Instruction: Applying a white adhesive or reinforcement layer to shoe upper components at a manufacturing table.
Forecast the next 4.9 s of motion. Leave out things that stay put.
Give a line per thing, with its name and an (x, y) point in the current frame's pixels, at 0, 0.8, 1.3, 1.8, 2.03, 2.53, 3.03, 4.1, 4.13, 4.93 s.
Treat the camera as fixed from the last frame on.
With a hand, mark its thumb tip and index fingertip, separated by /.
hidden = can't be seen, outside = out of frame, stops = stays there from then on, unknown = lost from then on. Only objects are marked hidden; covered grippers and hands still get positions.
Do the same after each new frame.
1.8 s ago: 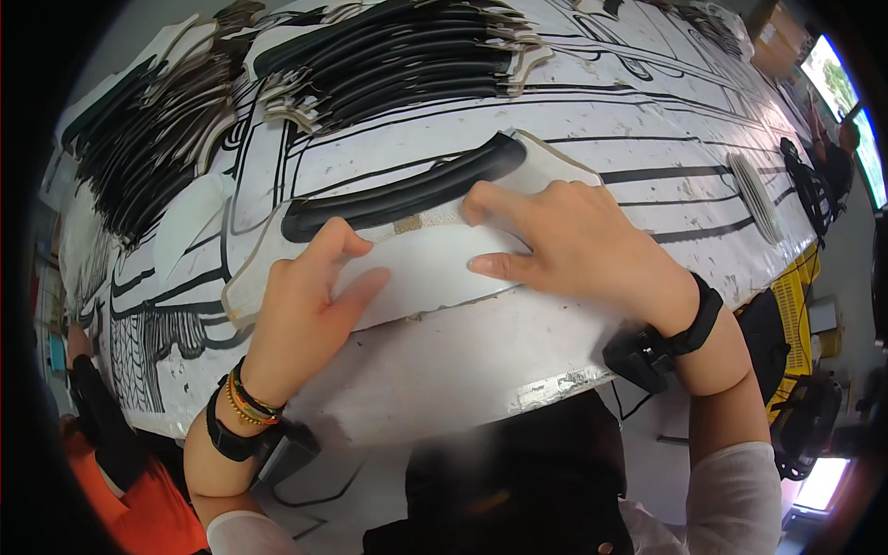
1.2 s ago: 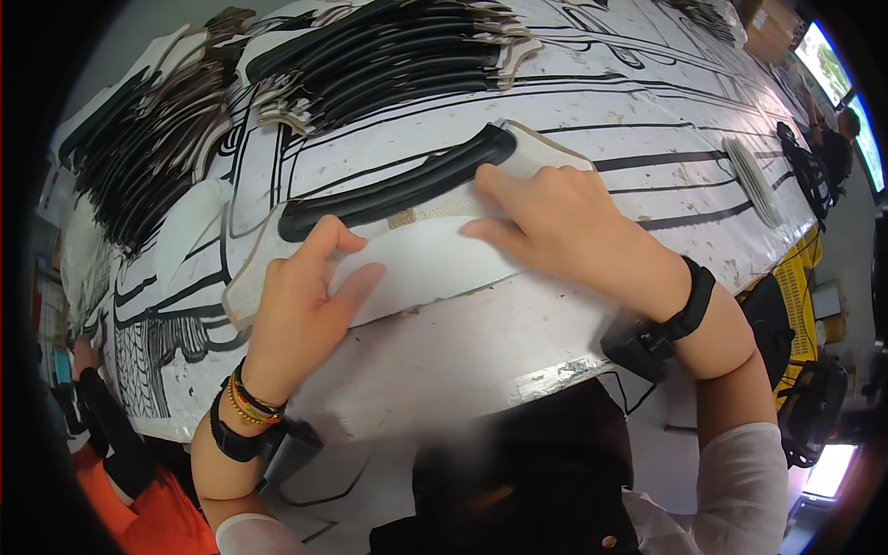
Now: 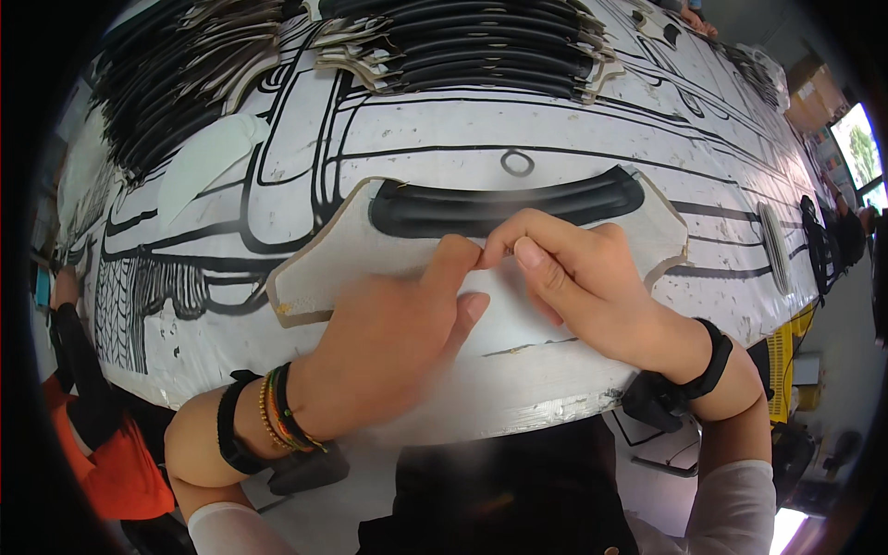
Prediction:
beige shoe upper with black padded collar: (497, 247) (524, 238) (528, 220) (530, 213) (543, 214) (524, 227) (520, 238) stops
white half-moon reinforcement piece: (511, 305) (568, 289) (566, 279) (561, 276) (559, 268) (551, 286) (544, 296) (539, 303) (538, 302) (535, 294)
left hand: (469, 302)/(462, 262) (459, 382)/(433, 371) (399, 255)/(387, 199) (369, 184)/(325, 202) (368, 182)/(390, 158) (474, 309)/(446, 298) (441, 320)/(420, 321) (450, 315)/(420, 328) (449, 315)/(420, 329) (261, 138)/(258, 119)
right hand: (513, 247)/(505, 262) (540, 239)/(558, 241) (537, 254)/(561, 234) (533, 266)/(562, 233) (530, 255)/(554, 221) (513, 289)/(536, 236) (509, 300)/(529, 243) (517, 305)/(536, 259) (517, 306)/(536, 260) (555, 303)/(567, 296)

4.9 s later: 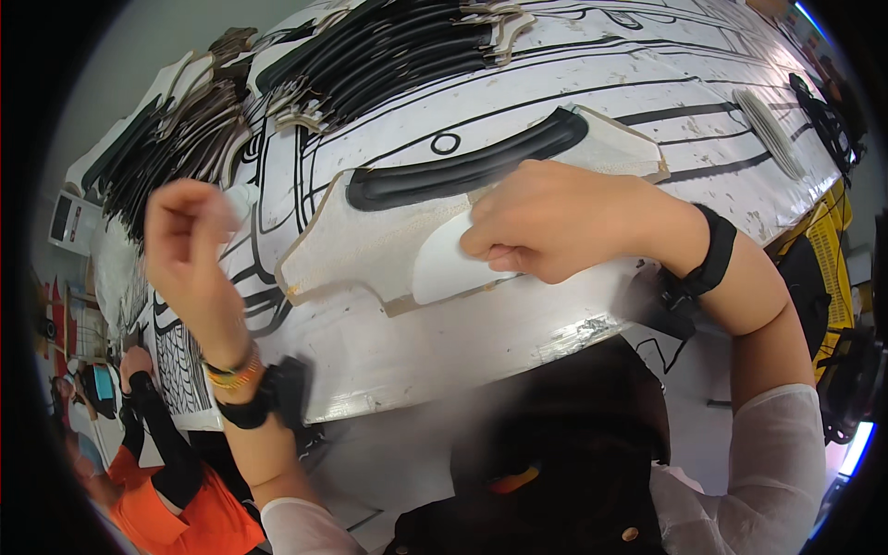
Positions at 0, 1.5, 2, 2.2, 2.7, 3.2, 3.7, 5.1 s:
beige shoe upper with black padded collar: (469, 203) (469, 203) (469, 203) (469, 203) (477, 194) (474, 144) (397, 1) outside
white half-moon reinforcement piece: (488, 250) (512, 239) (505, 234) (507, 239) (511, 232) (500, 195) hidden hidden
left hand: (232, 205)/(225, 194) (497, 302)/(541, 252) (502, 302)/(546, 253) (483, 292)/(508, 222) (483, 300)/(499, 215) (482, 284)/(475, 167) (281, 123)/(264, 108) (347, 18)/outside
right hand: (512, 252)/(519, 242) (559, 231)/(560, 200) (561, 252)/(559, 214) (524, 203)/(532, 199) (550, 93)/(561, 97) (558, 63)/(526, 31) outside unknown

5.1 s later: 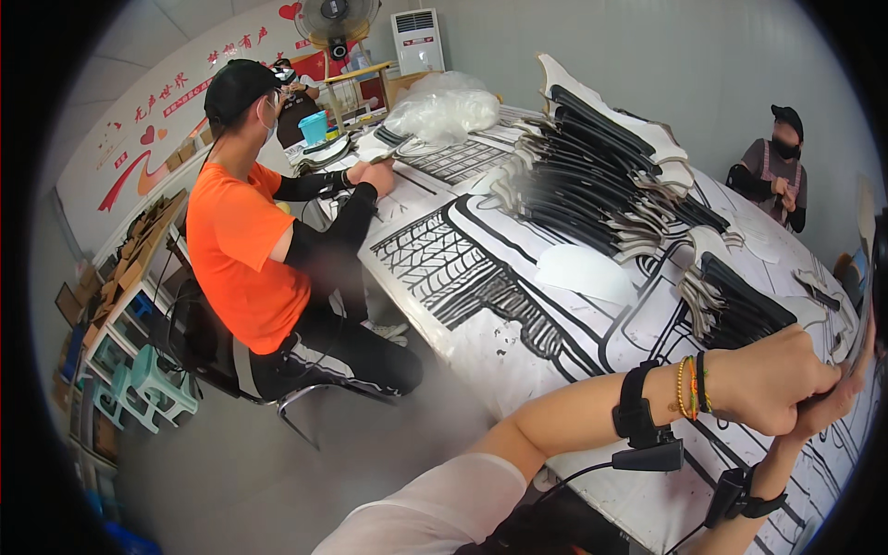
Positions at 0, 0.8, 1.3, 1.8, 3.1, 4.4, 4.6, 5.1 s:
beige shoe upper with black padded collar: (839, 372) (819, 313) (820, 341) (839, 324) (785, 371) (764, 365) (760, 371) (739, 370)
left hand: (792, 408)/(806, 392) (783, 415)/(793, 401) (782, 396)/(775, 388) (797, 400)/(785, 391) (778, 355)/(803, 337) (760, 276)/(764, 268) (762, 282)/(768, 278) (772, 306)/(782, 292)

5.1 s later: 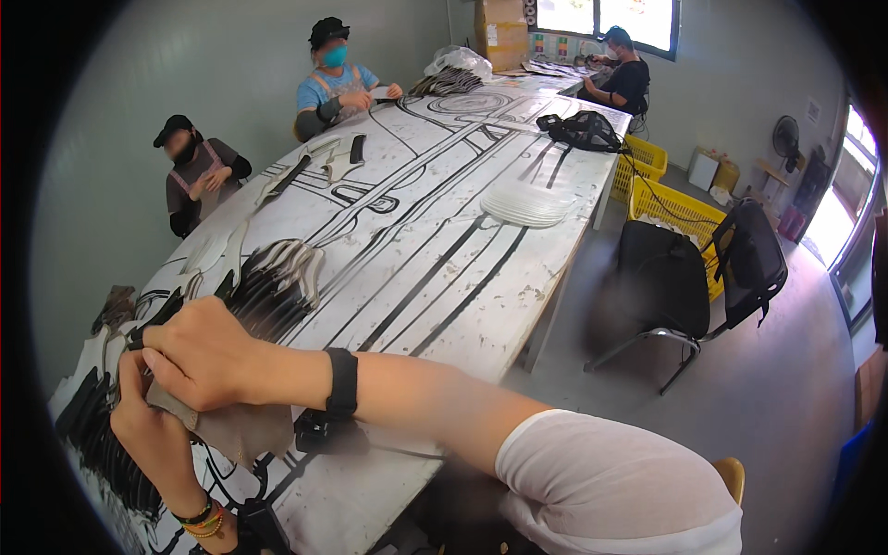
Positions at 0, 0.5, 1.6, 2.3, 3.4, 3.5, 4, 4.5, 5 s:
beige shoe upper with black padded collar: (215, 416) (222, 441) (216, 435) (200, 417) (218, 401) (220, 401) (212, 402) (212, 372) (148, 356)
white half-moon reinforcement piece: hidden hidden hidden hidden (159, 371) (160, 371) (137, 364) (176, 345) (136, 366)
left hand: (158, 371)/(147, 357) (165, 393)/(155, 395) (147, 406)/(142, 391) (144, 389)/(135, 359) (177, 375)/(166, 372) (181, 376)/(170, 373) (145, 356)/(140, 358) (208, 352)/(186, 366) (138, 356)/(138, 366)
right hand: (154, 365)/(171, 359) (152, 384)/(151, 362) (167, 385)/(180, 379) (166, 358)/(177, 352) (151, 333)/(162, 337) (150, 332)/(163, 335) (131, 332)/(142, 333) (157, 297)/(158, 309) (126, 344)/(130, 323)

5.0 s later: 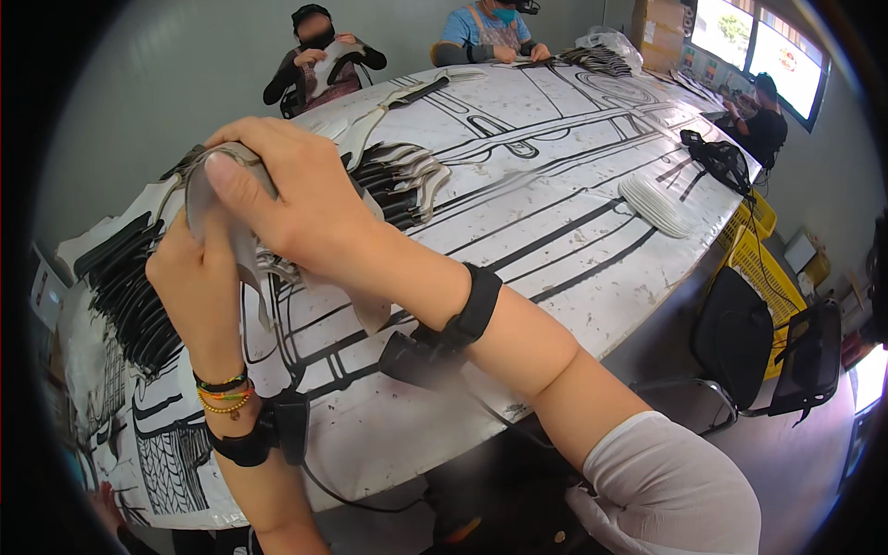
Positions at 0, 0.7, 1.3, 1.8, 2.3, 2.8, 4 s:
beige shoe upper with black padded collar: (229, 201) (309, 179) (302, 191) (302, 201) (271, 199) (305, 209) (277, 246)
white half-moon reinforcement piece: (208, 208) (288, 186) hidden hidden hidden (279, 201) hidden
left hand: (215, 199)/(208, 212) (309, 203)/(291, 217) (254, 208)/(242, 198) (265, 213)/(258, 206) (211, 204)/(197, 210) (261, 201)/(236, 230) (234, 241)/(209, 188)
right hand: (211, 172)/(222, 155) (317, 104)/(285, 130) (283, 115)/(245, 186) (302, 140)/(281, 181) (234, 173)/(219, 188) (309, 130)/(269, 170) (276, 195)/(271, 187)

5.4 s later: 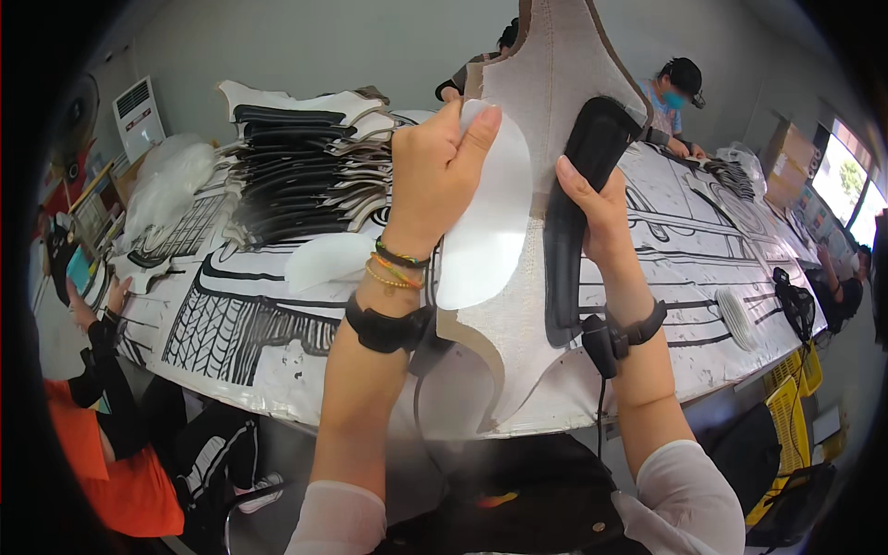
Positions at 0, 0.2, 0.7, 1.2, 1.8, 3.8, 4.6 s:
beige shoe upper with black padded collar: (538, 205) (548, 201) (563, 205) (548, 204) (518, 185) (483, 180) (565, 175)
white half-moon reinforcement piece: (486, 208) (496, 202) (508, 210) (499, 208) (465, 196) hidden hidden
left hand: (502, 112)/(472, 133) (498, 104)/(471, 135) (492, 108)/(476, 136) (544, 159)/(524, 160) (471, 105)/(457, 135) (263, 82)/(301, 105) (637, 367)/(640, 340)
right hand: (562, 156)/(553, 167) (570, 152)/(567, 170) (578, 155)/(581, 178) (565, 156)/(568, 179) (518, 190)/(520, 164) (482, 181)/(465, 190) (745, 330)/(724, 335)

